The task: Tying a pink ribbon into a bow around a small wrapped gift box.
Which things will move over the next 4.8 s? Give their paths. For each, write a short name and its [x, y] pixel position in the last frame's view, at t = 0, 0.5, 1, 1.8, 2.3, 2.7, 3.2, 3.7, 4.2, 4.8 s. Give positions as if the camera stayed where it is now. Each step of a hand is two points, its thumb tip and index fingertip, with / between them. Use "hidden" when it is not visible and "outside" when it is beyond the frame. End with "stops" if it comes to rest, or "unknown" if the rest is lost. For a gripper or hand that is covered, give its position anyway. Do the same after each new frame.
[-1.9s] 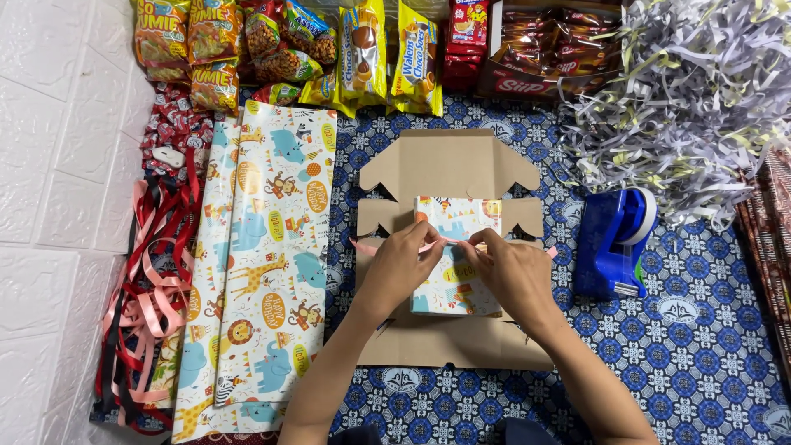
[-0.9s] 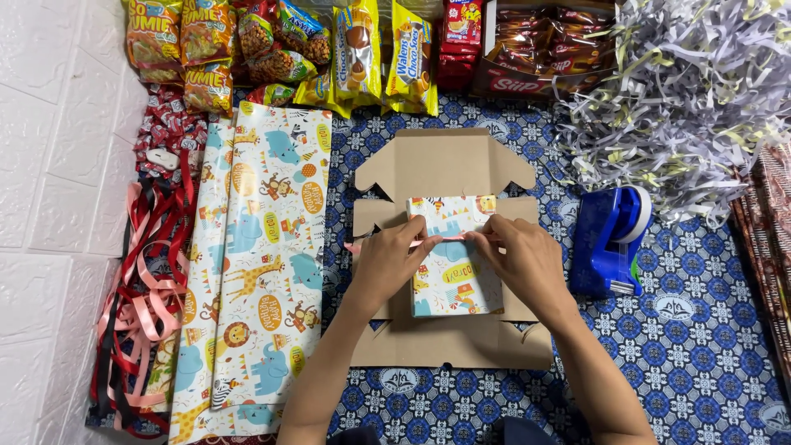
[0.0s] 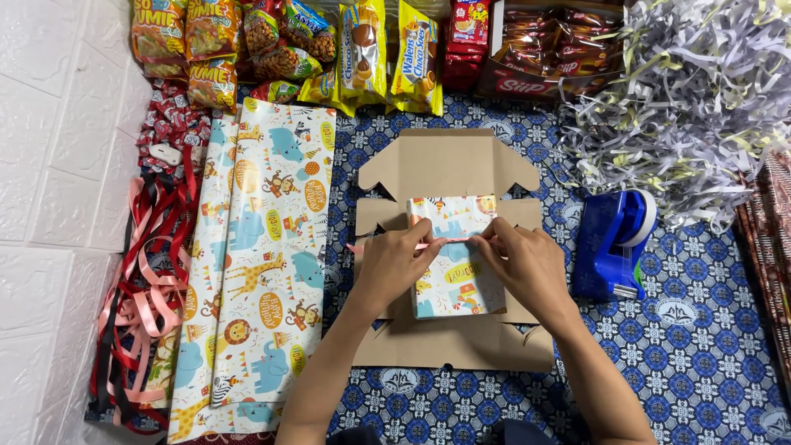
left hand: [440, 241]/[430, 244] [445, 238]/[433, 243] [443, 237]/[431, 243] [449, 233]/[435, 250] [433, 225]/[446, 231] [437, 236]/[456, 228] [442, 235]/[457, 228] [452, 232]/[456, 218] [458, 236]/[457, 232] [448, 225]/[447, 226]
right hand: [477, 239]/[487, 242] [482, 235]/[481, 249] [475, 234]/[479, 247] [458, 247]/[455, 248] [480, 242]/[464, 242] [479, 243]/[460, 235] [475, 242]/[460, 233] [464, 239]/[458, 216] [464, 238]/[462, 230] [464, 238]/[460, 232]

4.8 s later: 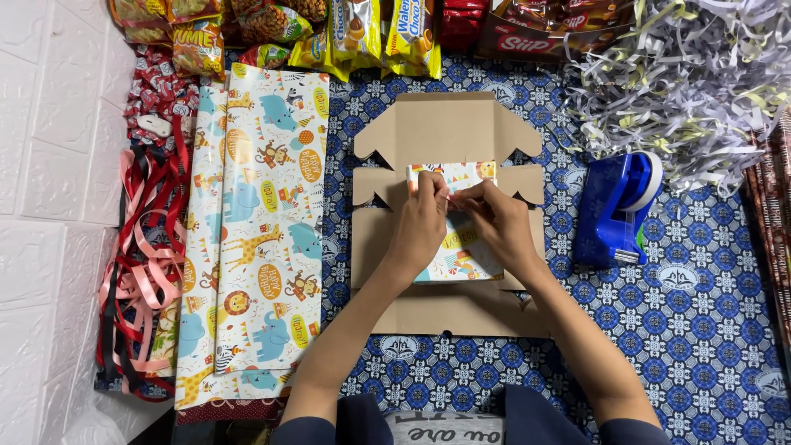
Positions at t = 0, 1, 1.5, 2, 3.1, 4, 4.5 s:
left hand: [445, 189]/[445, 191] [449, 194]/[446, 195] [451, 199]/[448, 199] [449, 201]/[446, 201] [431, 195]/[424, 196] [430, 206]/[434, 198] [444, 219]/[439, 218]
right hand: [461, 203]/[458, 197] [455, 209]/[458, 194] [456, 203]/[455, 197] [463, 191]/[458, 196] [489, 181]/[487, 185] [473, 222]/[466, 207] [485, 206]/[478, 203]

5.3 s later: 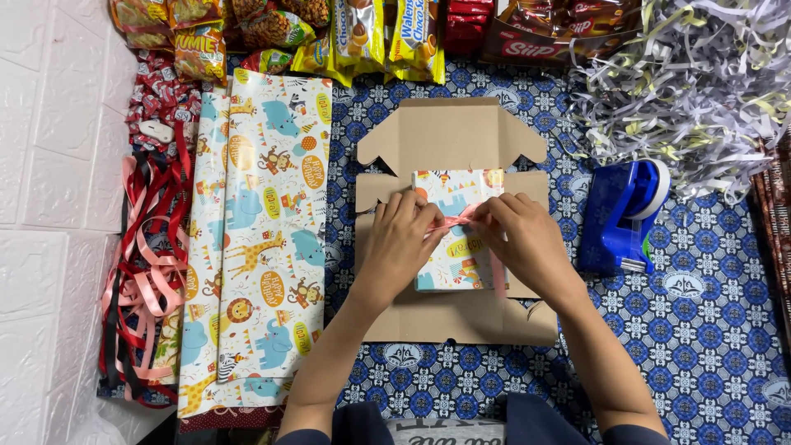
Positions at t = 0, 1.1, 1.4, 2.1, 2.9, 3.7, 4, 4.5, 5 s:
pink ribbon: [456, 220] [457, 210] [459, 210] [458, 186] [543, 213] [535, 212] [537, 217] [510, 198] [470, 192]
left hand: [445, 231]/[434, 225] [432, 214]/[421, 216] [421, 218]/[416, 210] [431, 196]/[444, 189] [396, 176]/[418, 175] [407, 142]/[433, 147] [416, 161]/[427, 116] [455, 175]/[482, 110] [488, 176]/[535, 104]
right hand: [480, 225]/[477, 220] [484, 209]/[483, 206] [497, 215]/[493, 202] [550, 176]/[527, 186] [707, 178]/[668, 184] [682, 171]/[611, 176] [701, 188]/[635, 158] [481, 198]/[478, 164] [457, 203]/[463, 200]

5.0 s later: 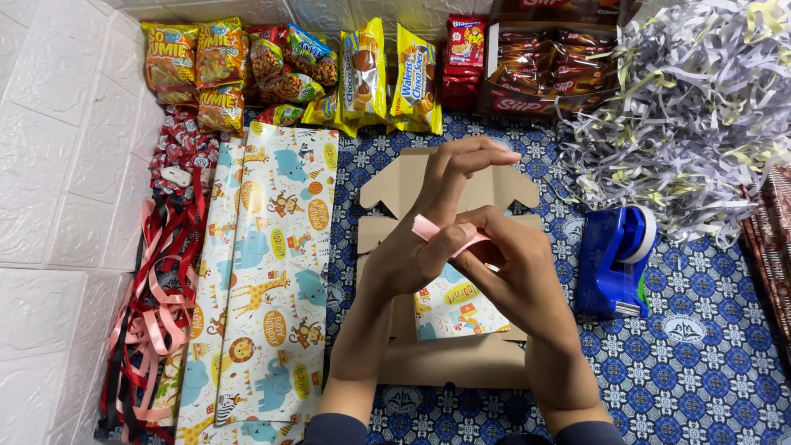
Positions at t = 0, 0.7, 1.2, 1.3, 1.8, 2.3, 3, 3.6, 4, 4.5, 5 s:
pink ribbon: [460, 236] [474, 231] [517, 268] [517, 267] [526, 266] [493, 262] [480, 245] [469, 243] [483, 246] [516, 241] [507, 219]
left hand: [472, 223]/[513, 161] [480, 241]/[486, 203] [426, 297]/[433, 299] [417, 316]/[423, 315] [400, 324]/[411, 324] [461, 240]/[459, 238] [497, 264]/[489, 233] [448, 222]/[468, 228] [459, 239]/[477, 250] [473, 258]/[505, 246] [444, 235]/[463, 213]
right hand: [450, 245]/[456, 242] [478, 230]/[487, 220] [649, 290]/[615, 295] [650, 295]/[619, 304] [669, 317]/[602, 306] [544, 267]/[548, 244] [504, 240]/[503, 235] [486, 260]/[473, 252] [482, 250]/[502, 232] [522, 243]/[521, 225] [576, 212]/[578, 204]

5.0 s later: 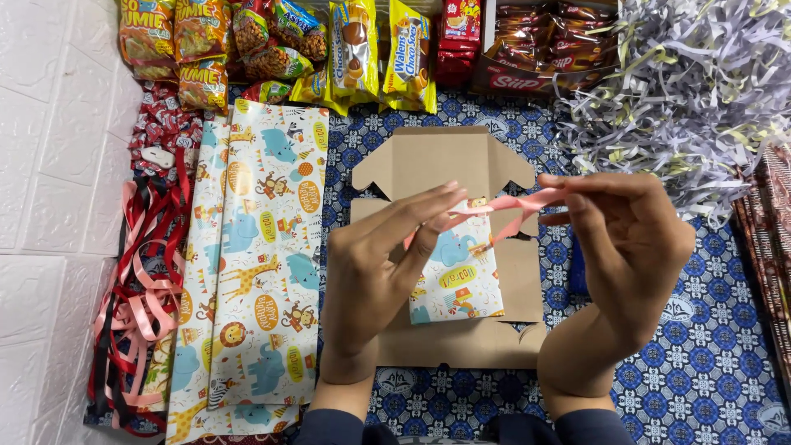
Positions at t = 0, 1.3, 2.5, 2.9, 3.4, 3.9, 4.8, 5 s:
pink ribbon: [507, 203] [450, 242] [455, 256] [451, 261] [455, 258] [458, 258] [457, 249] [464, 250]
left hand: [441, 220]/[461, 197] [425, 258]/[430, 226] [422, 270]/[423, 264] [439, 270]/[427, 267] [442, 262]/[435, 261] [443, 262]/[436, 262] [445, 250]/[433, 254] [445, 250]/[439, 253]
right hand: [577, 196]/[579, 187] [475, 246]/[468, 227] [488, 260]/[486, 254] [471, 263]/[481, 262] [473, 259]/[478, 259] [477, 254]/[483, 258] [475, 251]/[483, 257] [486, 249]/[484, 257]

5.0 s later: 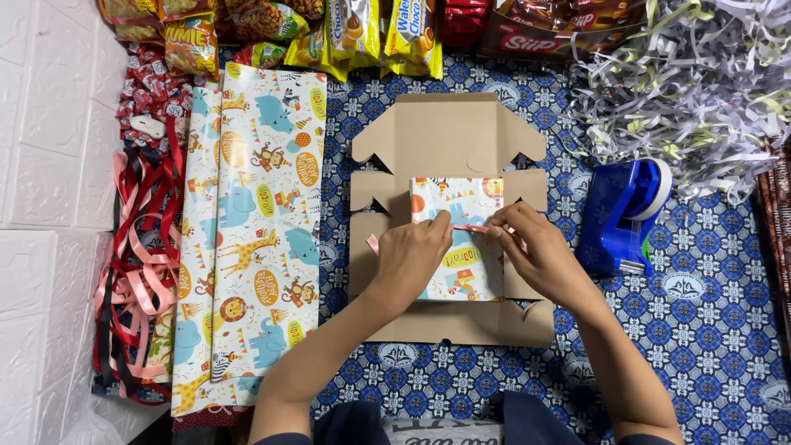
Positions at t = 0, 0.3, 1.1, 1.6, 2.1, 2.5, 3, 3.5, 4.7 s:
pink ribbon: [467, 227] [460, 229] [450, 230] [459, 225] [459, 226] [458, 229] [452, 223] [446, 225] [461, 223]
left hand: [448, 227]/[441, 231] [446, 226]/[438, 230] [448, 210]/[433, 236] [437, 213]/[455, 217] [448, 222]/[472, 207] [451, 222]/[458, 215] [456, 213]/[448, 219] [449, 216]/[442, 222] [456, 229]/[452, 228]
right hand: [491, 227]/[489, 235] [484, 224]/[482, 239] [467, 237]/[455, 235] [479, 236]/[462, 224] [466, 235]/[464, 216] [464, 229]/[466, 223] [464, 232]/[462, 229] [461, 239]/[451, 229] [470, 222]/[466, 220]

